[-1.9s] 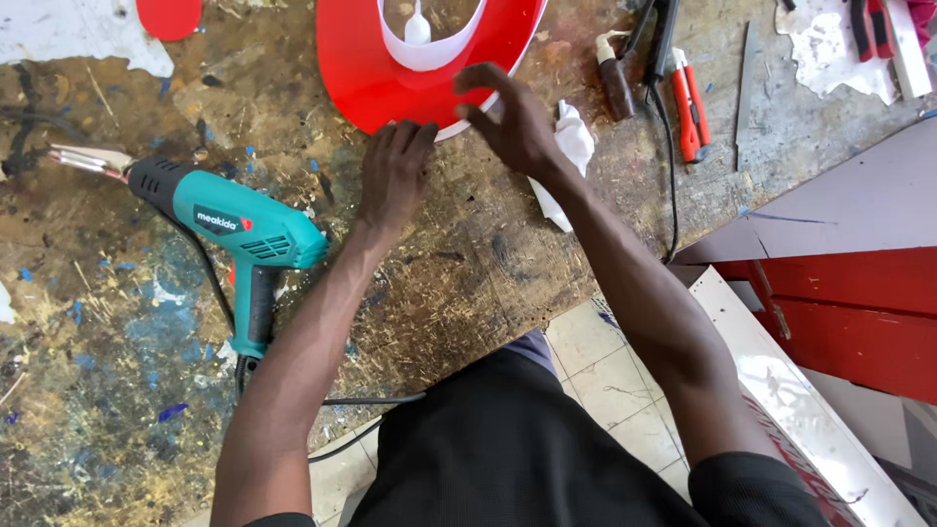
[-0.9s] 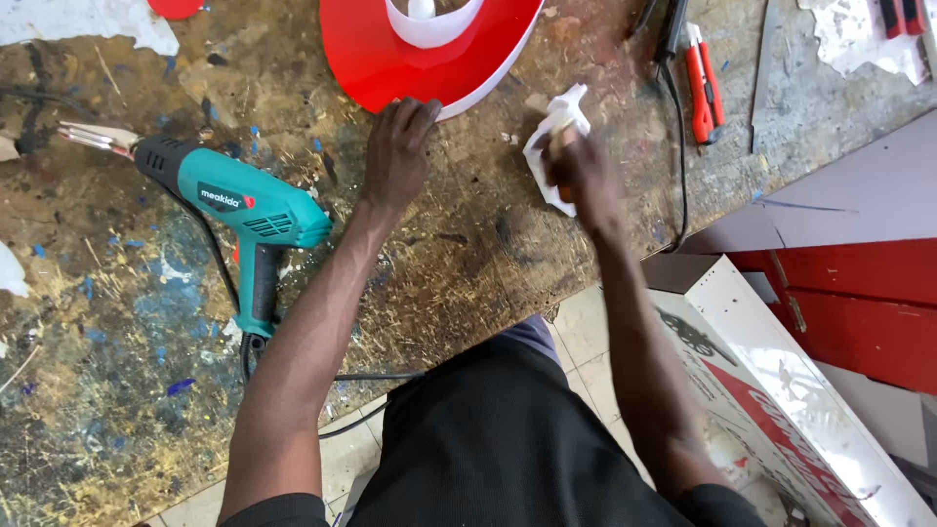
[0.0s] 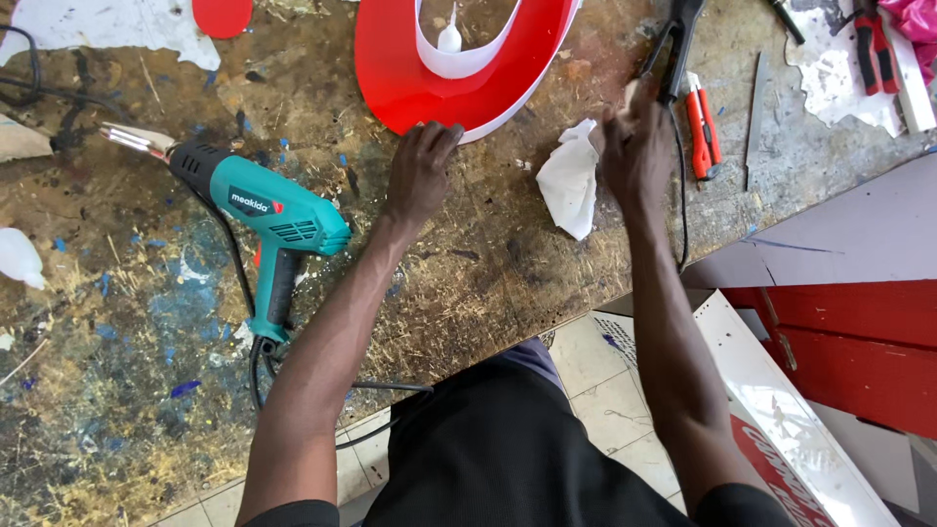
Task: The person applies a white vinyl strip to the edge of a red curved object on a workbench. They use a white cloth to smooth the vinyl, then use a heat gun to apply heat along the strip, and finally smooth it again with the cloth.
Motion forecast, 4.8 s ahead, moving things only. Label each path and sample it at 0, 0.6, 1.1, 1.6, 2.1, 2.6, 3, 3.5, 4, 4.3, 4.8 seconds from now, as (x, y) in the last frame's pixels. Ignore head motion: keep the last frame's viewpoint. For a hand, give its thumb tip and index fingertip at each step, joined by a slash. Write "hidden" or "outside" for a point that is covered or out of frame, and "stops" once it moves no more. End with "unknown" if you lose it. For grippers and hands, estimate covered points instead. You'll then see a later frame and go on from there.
teal heat gun: (269, 205) (269, 205) (269, 205) (269, 205) (269, 205) (269, 205) (269, 205) (262, 205) (349, 208) (471, 238) (517, 251)
small brown glue bottle: (627, 114) (654, 137) stops
left hand: (442, 155)/(462, 135) (436, 167)/(458, 133) (438, 173)/(457, 131) (436, 166)/(457, 130) (447, 156)/(453, 124) (452, 154)/(451, 127) (419, 154)/(425, 118) (292, 278)/(266, 253) (387, 321)/(383, 258) (502, 340)/(516, 289) (525, 252)/(480, 223)
right hand: (606, 108)/(628, 109) (466, 64)/(477, 27) (452, 81)/(465, 29) (454, 82)/(472, 29) (457, 90)/(473, 31) (451, 79)/(469, 45) (450, 137)/(442, 115) (323, 257)/(284, 247) (366, 261)/(341, 240) (489, 307)/(483, 281) (528, 326)/(528, 311)

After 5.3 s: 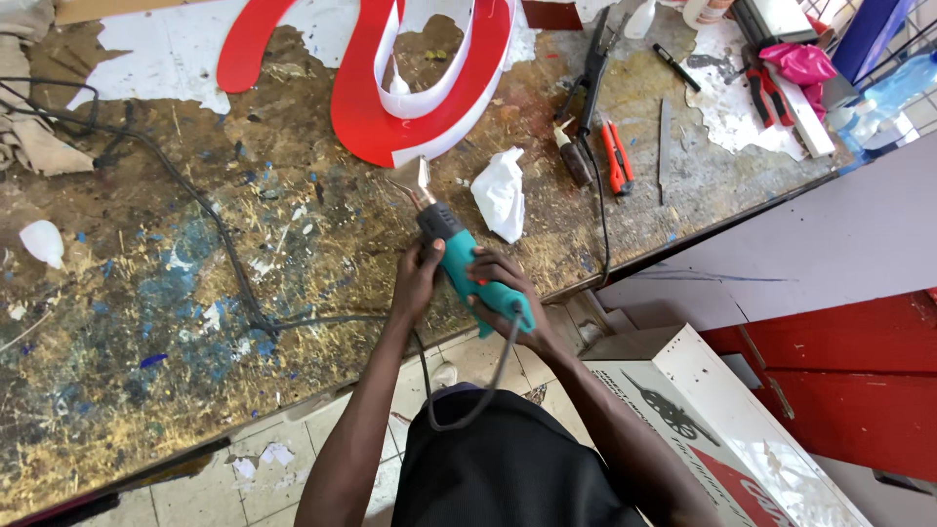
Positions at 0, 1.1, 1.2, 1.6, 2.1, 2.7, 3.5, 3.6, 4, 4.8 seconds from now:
teal heat gun: (461, 256) (489, 242) (494, 245) (486, 249) (476, 251) (474, 247) (474, 247) (473, 248) (478, 247) (477, 240)
red S-shaped letter with white edging: (359, 85) (346, 60) (340, 56) (328, 46) (305, 45) (284, 48) stops
left hand: (440, 235)/(437, 229) (390, 163)/(381, 137) (396, 161)/(384, 138) (396, 153)/(388, 140) (357, 143)/(361, 131) (358, 163)/(352, 144) (377, 171)/(367, 149) (382, 175)/(371, 150) (388, 182)/(372, 151) (381, 173)/(368, 154)
right hand: (467, 293)/(465, 277) (492, 267)/(497, 251) (502, 268)/(505, 252) (489, 274)/(495, 261) (484, 269)/(487, 256) (477, 269)/(484, 257) (479, 268)/(490, 252) stops

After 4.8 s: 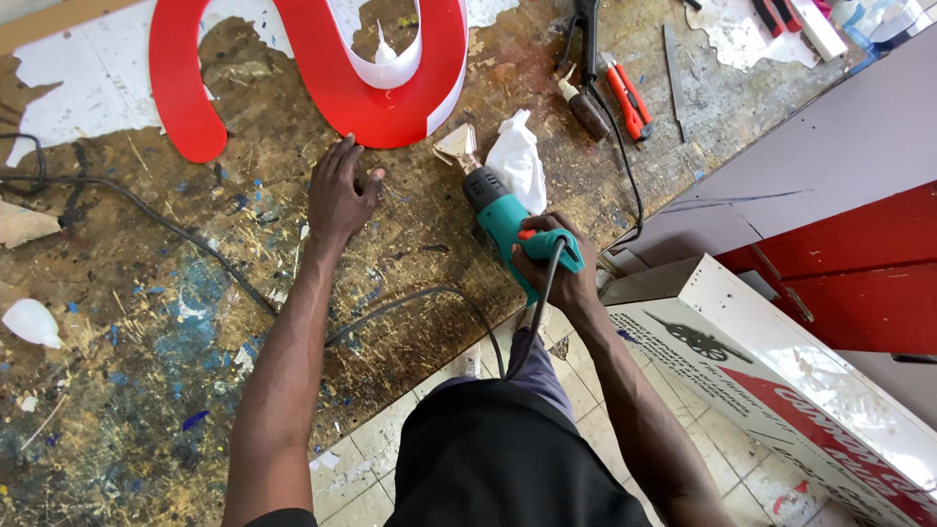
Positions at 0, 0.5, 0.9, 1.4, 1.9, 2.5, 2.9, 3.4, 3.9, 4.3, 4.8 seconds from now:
right hand: (517, 247)/(525, 227) (524, 261)/(529, 243) (527, 260)/(530, 243) (509, 263)/(519, 241) (501, 256)/(510, 229) (505, 253)/(516, 232) (502, 252)/(516, 233) (503, 254)/(512, 234) (502, 256)/(512, 237) (499, 261)/(507, 245) (507, 248)/(517, 232)

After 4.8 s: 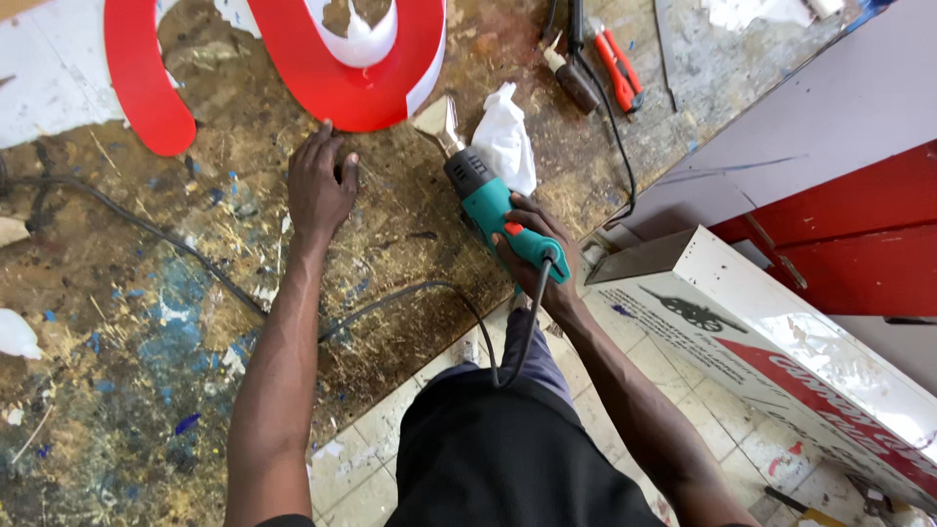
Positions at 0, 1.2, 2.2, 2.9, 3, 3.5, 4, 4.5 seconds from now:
teal heat gun: (489, 209) (497, 205) (492, 212) (501, 215) (500, 217) (503, 212) stops
left hand: (352, 155)/(342, 140) (354, 156)/(343, 143) (353, 157)/(343, 144) (351, 157)/(342, 142) (351, 157)/(342, 142) (386, 141)/(378, 122) (412, 118)/(402, 105) (410, 116)/(401, 93)
right hand: (496, 231)/(505, 214) (504, 223)/(515, 207) (498, 240)/(508, 216) (510, 237)/(518, 216) (512, 238)/(520, 216) (512, 235)/(523, 218) (518, 230)/(529, 214) (519, 231)/(528, 213)

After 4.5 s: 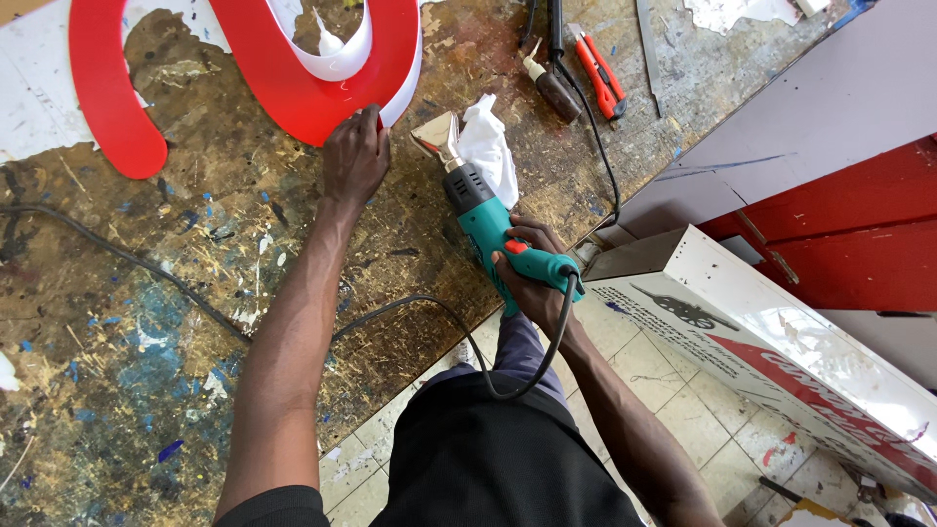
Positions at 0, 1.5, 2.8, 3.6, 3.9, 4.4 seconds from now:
left hand: (387, 130)/(377, 107) (319, 161)/(334, 136) (306, 163)/(290, 139) (307, 166)/(295, 149) stops
right hand: (498, 249)/(507, 231) (491, 261)/(500, 240) (484, 264)/(493, 248) (480, 250)/(491, 233) (477, 255)/(489, 238) (479, 249)/(489, 230)

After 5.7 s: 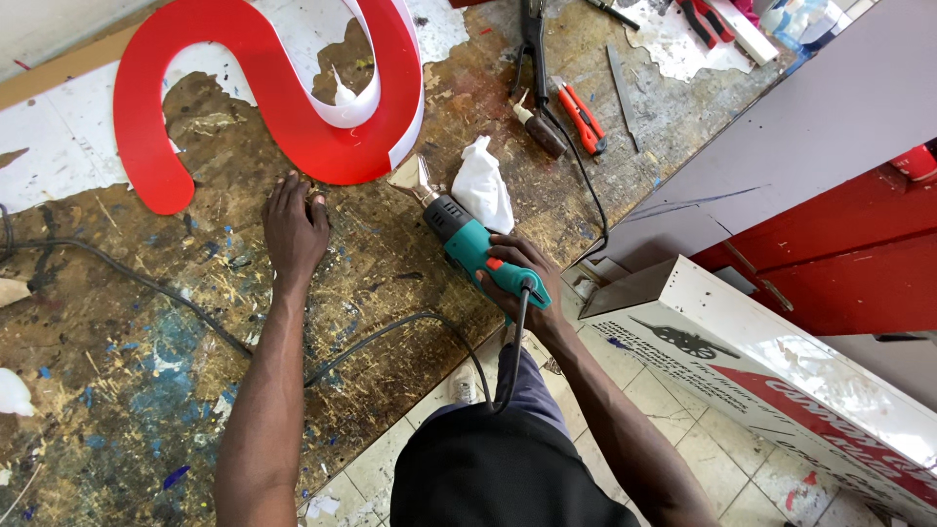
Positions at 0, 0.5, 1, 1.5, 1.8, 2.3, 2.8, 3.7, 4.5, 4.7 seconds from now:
teal heat gun: (470, 247) (469, 249) (478, 244) (482, 238) (483, 238) (477, 241) (469, 242) (488, 238) stops
left hand: (320, 202)/(310, 186) (319, 202)/(310, 186) (320, 200)/(310, 186) (320, 200)/(311, 186) (321, 201)/(312, 188) (320, 200)/(311, 186) (320, 200)/(310, 185) (399, 171)/(392, 153) (390, 175)/(389, 147) (390, 172)/(392, 142)
right hand: (479, 276)/(487, 256) (477, 275)/(485, 255) (484, 263)/(496, 249) (483, 263)/(498, 248) (487, 262)/(500, 248) (481, 266)/(493, 250) (478, 269)/(485, 252) (487, 260)/(501, 248) stops

